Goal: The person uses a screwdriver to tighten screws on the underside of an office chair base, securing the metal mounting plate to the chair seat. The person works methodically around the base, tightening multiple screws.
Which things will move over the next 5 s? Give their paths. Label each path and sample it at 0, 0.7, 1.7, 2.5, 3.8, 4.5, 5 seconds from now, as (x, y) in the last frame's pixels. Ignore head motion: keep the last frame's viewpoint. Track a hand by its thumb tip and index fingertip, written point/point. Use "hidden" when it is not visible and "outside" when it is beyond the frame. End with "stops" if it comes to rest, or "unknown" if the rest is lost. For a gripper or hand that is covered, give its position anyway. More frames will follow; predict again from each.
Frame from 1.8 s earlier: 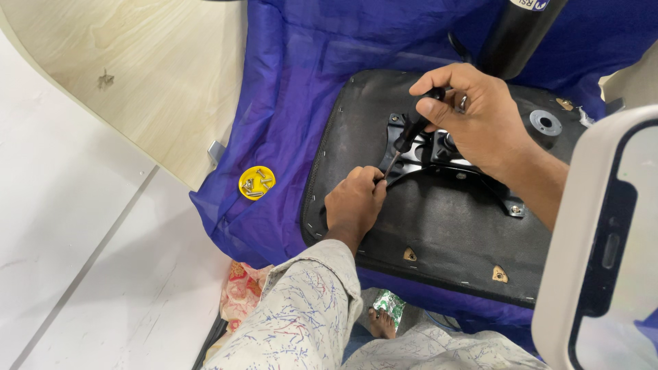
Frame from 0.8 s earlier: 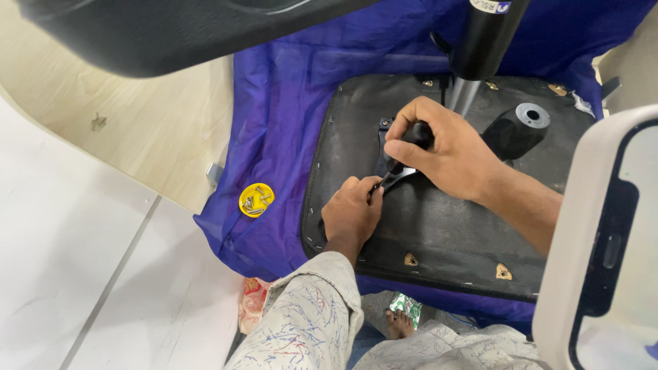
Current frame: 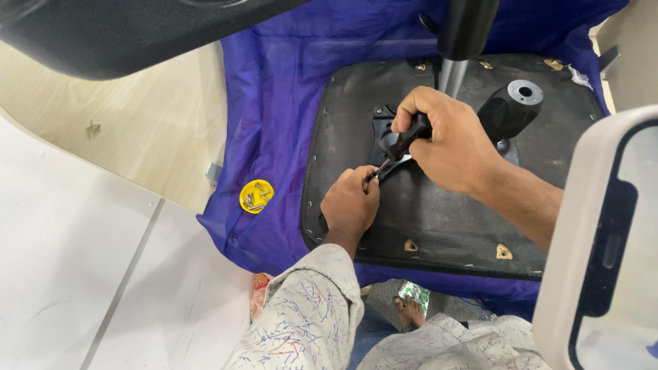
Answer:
black-handled screwdriver: (405, 142) (406, 140) (408, 122) (410, 131) (534, 135) (616, 155) (523, 164)
black wheeled chair base: (134, 31) (134, 31) hidden hidden outside outside outside
left hand: (375, 179)/(376, 173) (375, 177)/(376, 172) (378, 171)/(375, 168) (374, 179)/(374, 167) outside (632, 41)/(618, 65) (540, 172)/(536, 177)
right hand: (417, 144)/(401, 124) (406, 144)/(402, 105) (401, 117)/(405, 83) (420, 114)/(414, 100) (551, 134)/(549, 121) outside (584, 149)/(579, 153)

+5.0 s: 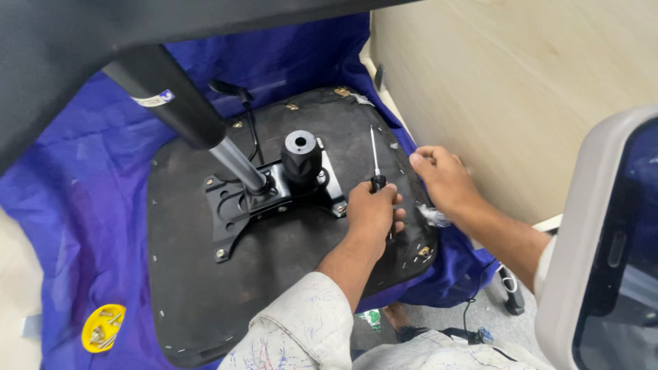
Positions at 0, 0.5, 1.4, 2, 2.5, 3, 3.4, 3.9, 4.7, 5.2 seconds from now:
black-handled screwdriver: (378, 183) (373, 193) (388, 195) hidden hidden hidden hidden hidden hidden hidden
red and black screwdriver: hidden hidden (430, 144) (426, 195) (364, 205) (267, 201) (252, 213) (231, 217) (206, 198) (203, 200)
left hand: (392, 186)/(393, 189) (388, 196)/(384, 197) (402, 199)/(399, 201) (393, 135)/(392, 129) (288, 220)/(304, 220) (225, 253)/(226, 246) (241, 235)/(244, 225) (243, 238)/(246, 231) (233, 238)/(228, 226) (235, 234)/(234, 223)
right hand: (415, 156)/(418, 155) (393, 145)/(419, 153) (424, 151)/(426, 145) (417, 169)/(401, 166) (393, 188)/(368, 189) (273, 179)/(274, 181) (248, 202)/(262, 197) (218, 207)/(230, 190) (174, 186)/(177, 174) (188, 190)/(187, 191)

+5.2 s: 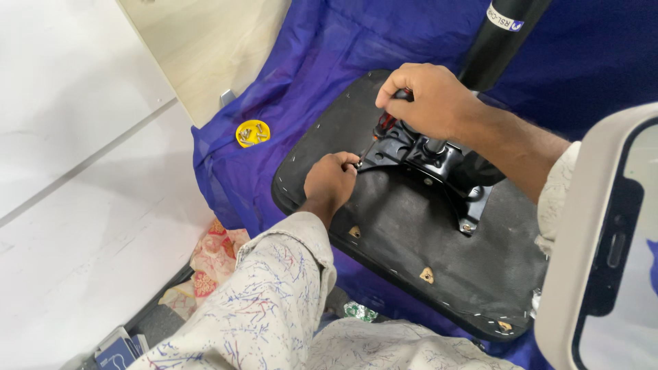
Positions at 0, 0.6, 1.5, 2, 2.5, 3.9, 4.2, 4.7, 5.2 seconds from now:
red and black screwdriver: (387, 121) (391, 125) (407, 119) (389, 131) (387, 131) (408, 132) (402, 130) stops
left hand: (351, 168)/(356, 161) (372, 163)/(367, 159) (370, 178)/(371, 167) (372, 172)/(372, 168) stops
right hand: (389, 105)/(383, 106) (406, 97)/(404, 98) (486, 45)/(438, 111) (421, 77)/(404, 107) (394, 86)/(391, 108) (408, 93)/(417, 100) (400, 131)/(402, 121) (394, 103)/(400, 97) (436, 80)/(415, 101)

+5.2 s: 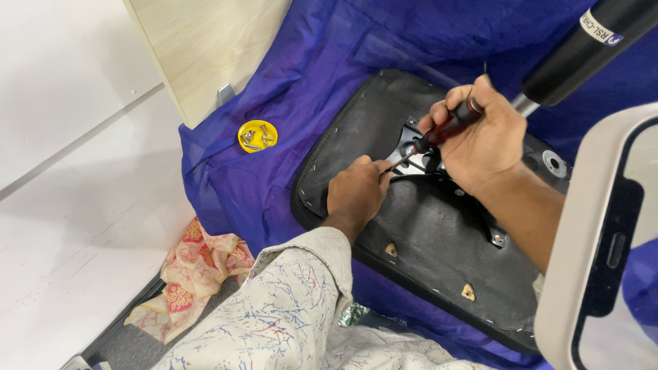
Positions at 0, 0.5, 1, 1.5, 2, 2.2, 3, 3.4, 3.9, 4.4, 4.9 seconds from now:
red and black screwdriver: (438, 134) (429, 120) (433, 118) (446, 150) (446, 133) (444, 129) (441, 134) (438, 137) (429, 151) (430, 146) (430, 162)
left hand: (390, 174)/(389, 166) (391, 173)/(389, 165) (390, 174)/(389, 164) (390, 175)/(389, 170) (392, 178)/(391, 171) (391, 177)/(390, 172) (390, 180)/(390, 173) (392, 178)/(390, 172) (389, 186)/(386, 178) (385, 190)/(381, 183) (383, 197)/(378, 188)
right hand: (483, 82)/(460, 103) (471, 63)/(442, 92) (458, 58)/(443, 97) (487, 106)/(471, 105) (459, 80)/(465, 90) (462, 71)/(465, 90) (463, 68)/(456, 110) (445, 83)/(455, 96) (445, 102)/(439, 125) (427, 120)/(438, 114) (439, 137)/(427, 143)

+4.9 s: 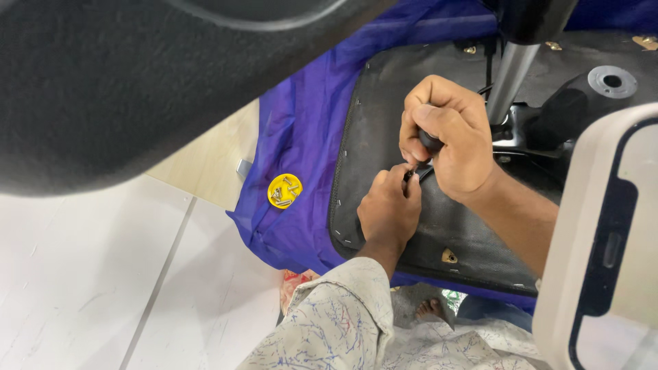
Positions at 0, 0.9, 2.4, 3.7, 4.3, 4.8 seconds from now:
red and black screwdriver: (428, 144) (391, 115) (404, 118) (430, 118) (425, 108) (421, 99)
left hand: (417, 178)/(408, 169) (410, 159)/(404, 155) (405, 170)/(405, 155) (404, 168)/(405, 151) (413, 171)/(411, 165) (411, 165)/(411, 155)
right hand: (425, 111)/(415, 125) (382, 68)/(396, 57) (417, 65)/(394, 78) (432, 65)/(430, 77) (479, 35)/(458, 36) (425, 35)/(421, 51)

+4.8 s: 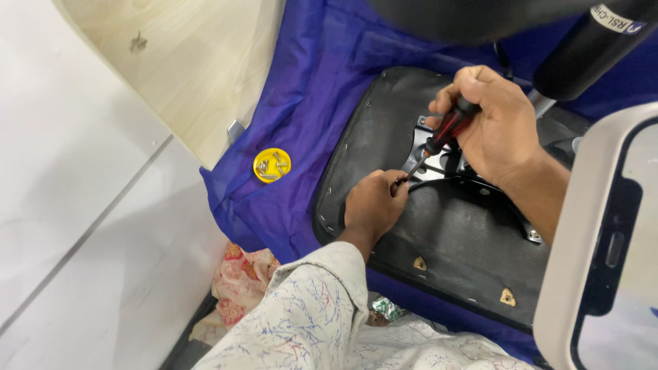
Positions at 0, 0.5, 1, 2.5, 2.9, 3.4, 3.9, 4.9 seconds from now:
red and black screwdriver: (446, 129) (426, 131) (441, 149) (431, 166) (441, 166) (440, 145) (447, 145) (445, 153)
left hand: (405, 185)/(405, 177) (398, 178)/(397, 169) (395, 187)/(396, 173) (405, 198)/(394, 194) (402, 192)/(404, 184) (399, 188)/(397, 182) (399, 196)/(395, 184) (405, 189)/(394, 189)
right hand: (469, 81)/(462, 92) (437, 89)/(423, 92) (449, 107)/(448, 118) (449, 121)/(442, 130) (447, 118)/(439, 102) (439, 133)/(437, 114) (448, 118)/(448, 105) (453, 135)/(450, 119)

